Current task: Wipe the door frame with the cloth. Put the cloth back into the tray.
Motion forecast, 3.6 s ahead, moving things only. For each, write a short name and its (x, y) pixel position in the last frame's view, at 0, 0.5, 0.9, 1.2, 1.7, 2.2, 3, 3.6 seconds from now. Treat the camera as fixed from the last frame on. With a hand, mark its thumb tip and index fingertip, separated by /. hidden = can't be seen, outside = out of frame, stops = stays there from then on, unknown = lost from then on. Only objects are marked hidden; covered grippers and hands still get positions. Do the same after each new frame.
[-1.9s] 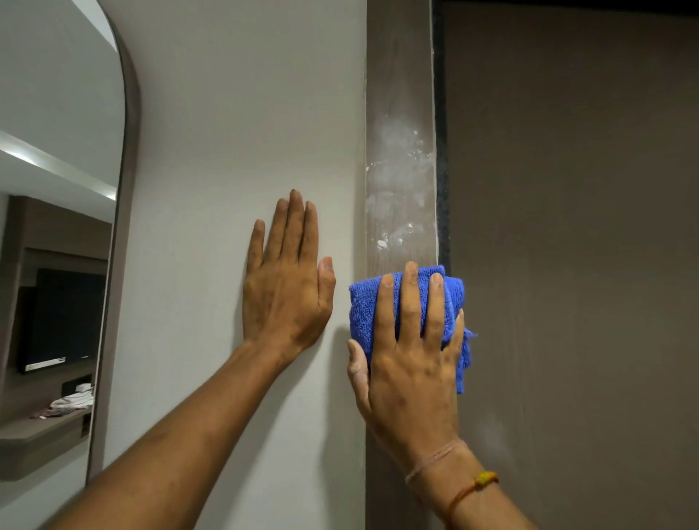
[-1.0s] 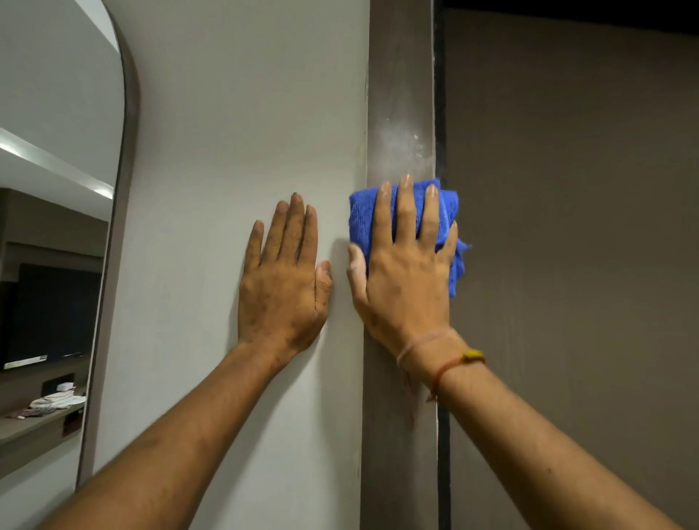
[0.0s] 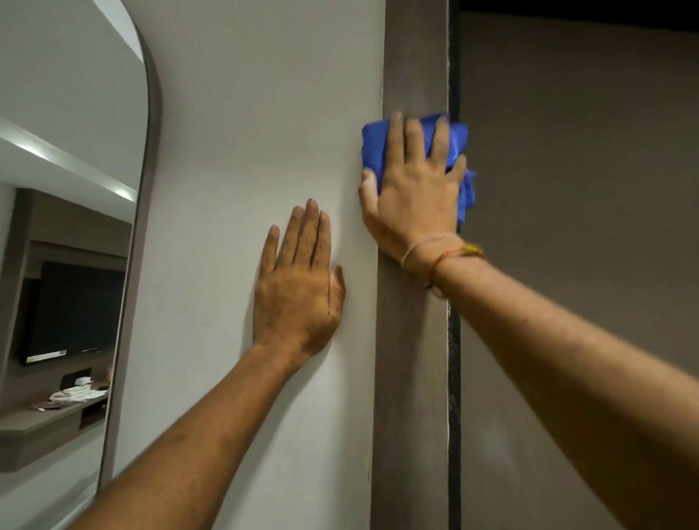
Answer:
blue cloth: (417, 164) (410, 153) (423, 196) (414, 216) (416, 214) (418, 232) outside hidden
left hand: (335, 264)/(319, 211) (336, 247)/(320, 193) (335, 252)/(320, 195) (336, 251)/(320, 195) (337, 245)/(321, 189) (346, 227)/(331, 174) outside unknown
right hand: (366, 171)/(399, 118) (362, 167)/(387, 110) (372, 206)/(404, 151) (361, 227)/(399, 168) (362, 223)/(403, 166) (360, 246)/(402, 185) outside unknown

